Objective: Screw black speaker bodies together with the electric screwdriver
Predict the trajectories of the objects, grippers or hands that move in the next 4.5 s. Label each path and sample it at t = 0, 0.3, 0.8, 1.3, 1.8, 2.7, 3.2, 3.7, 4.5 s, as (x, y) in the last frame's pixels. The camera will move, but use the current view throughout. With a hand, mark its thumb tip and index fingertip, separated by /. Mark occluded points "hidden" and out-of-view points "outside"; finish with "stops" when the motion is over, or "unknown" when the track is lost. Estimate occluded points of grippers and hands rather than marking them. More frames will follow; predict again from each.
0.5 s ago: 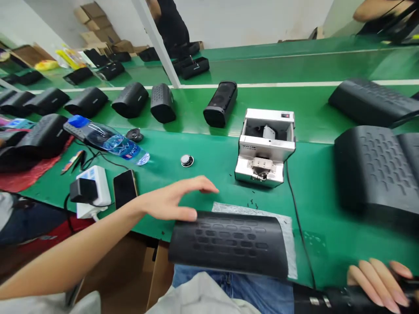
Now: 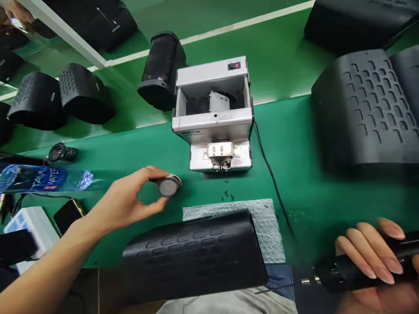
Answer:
black speaker body with patterned shell: (195, 257) (195, 257) (195, 257) (195, 257) (195, 257) (195, 257) (195, 257) (211, 258) (241, 259)
black electric screwdriver: hidden hidden outside outside outside (398, 283) outside (295, 297) (358, 302)
small round silver magnet: (170, 185) (215, 197) (246, 193) (297, 213) (240, 192) (186, 170) (153, 171) (121, 173) (121, 173)
left hand: (164, 192)/(166, 177) (204, 203)/(216, 193) (243, 198)/(250, 184) (296, 224)/(305, 217) (244, 203)/(250, 189) (184, 182)/(186, 168) unknown

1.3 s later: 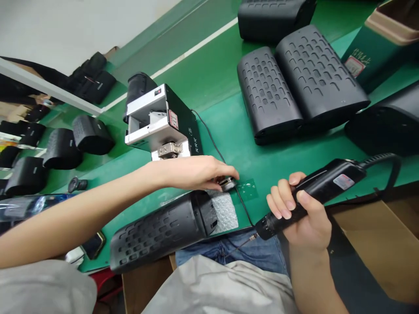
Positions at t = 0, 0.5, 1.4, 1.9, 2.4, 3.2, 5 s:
black speaker body with patterned shell: (164, 231) (164, 231) (164, 231) (164, 231) (172, 229) (187, 225) (181, 240)
black electric screwdriver: (311, 196) (303, 198) (282, 211) (284, 235) (206, 235) (253, 231) (261, 242)
small round silver magnet: (228, 183) (197, 181) (159, 173) (137, 179) (116, 184) stops
left hand: (223, 191)/(235, 186) (192, 186)/(201, 176) (150, 182)/(153, 172) unknown
right hand: (297, 192)/(295, 188) (290, 192)/(288, 188) (274, 197)/(286, 186) (254, 234)/(264, 191) (160, 245)/(190, 203) (215, 228)/(242, 182) (233, 245)/(245, 217)

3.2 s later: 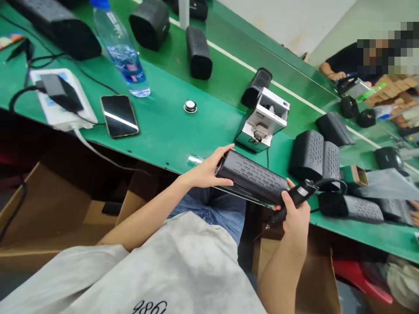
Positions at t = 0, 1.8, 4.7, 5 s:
black speaker body with patterned shell: (252, 177) (242, 182) (249, 175) (249, 175)
black electric screwdriver: (291, 202) (288, 210) outside outside
left hand: (233, 184)/(234, 145) (230, 181)/(229, 160) (222, 183)/(228, 139) (222, 184)/(230, 141)
right hand: (282, 189)/(287, 180) (267, 205)/(275, 197) outside outside/(397, 44)

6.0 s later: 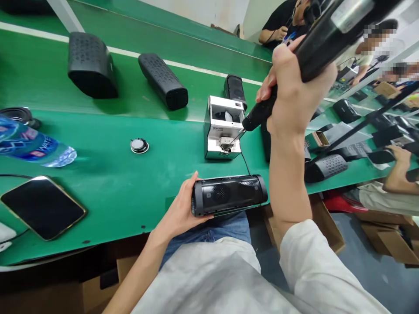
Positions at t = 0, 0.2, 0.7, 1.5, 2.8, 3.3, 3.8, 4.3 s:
black speaker body with patterned shell: (229, 194) (230, 195) (226, 201) (217, 205) (238, 202) (229, 200) (222, 215) (238, 212)
black electric screwdriver: (314, 54) (303, 61) (297, 62) (279, 141) (209, 122) (215, 131) hidden (338, 58)
left hand: (210, 213)/(197, 172) (211, 213)/(197, 172) (212, 214)/(198, 173) (213, 216)/(198, 173) (210, 205)/(199, 180) (208, 209)/(201, 181) (202, 224)/(192, 173) (130, 130)/(115, 120)
right hand: (280, 34)/(284, 65) (266, 44)/(275, 65) (260, 49)/(269, 66) unknown

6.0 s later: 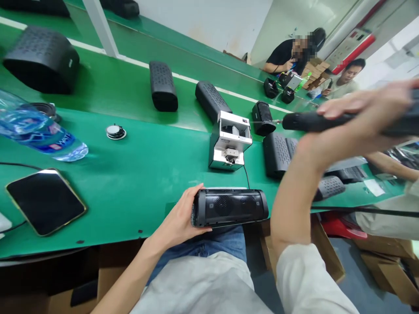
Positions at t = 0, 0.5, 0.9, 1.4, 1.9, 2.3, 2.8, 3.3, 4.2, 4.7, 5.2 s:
black speaker body with patterned shell: (230, 208) (233, 208) (233, 209) (231, 207) (226, 208) (224, 213) (232, 208) (234, 208) (240, 203) (239, 201) (239, 206)
black electric screwdriver: hidden (327, 100) (312, 99) (328, 131) (299, 138) (271, 161) (326, 147) (309, 97) (346, 143) (317, 157) (317, 148)
left hand: (209, 225)/(205, 185) (208, 224)/(204, 185) (209, 224)/(204, 185) (209, 224)/(204, 185) (211, 228)/(205, 186) (214, 233)/(205, 187) (210, 224)/(205, 186) stops

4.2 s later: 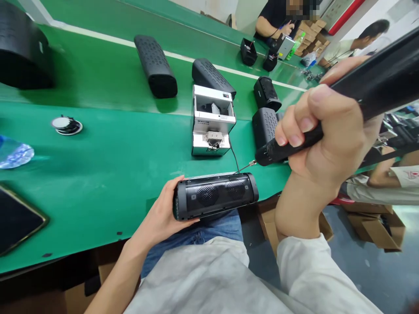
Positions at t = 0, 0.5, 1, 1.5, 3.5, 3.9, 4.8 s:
black electric screwdriver: (347, 100) (305, 128) (305, 115) (307, 27) (331, 129) (334, 133) (288, 40)
right hand: (315, 93)/(340, 85) (249, 136)/(268, 133) (257, 121)/(272, 118) (245, 8)/(261, 49) (312, 125)/(297, 135) (300, 129)/(298, 136) (246, 20)/(257, 49)

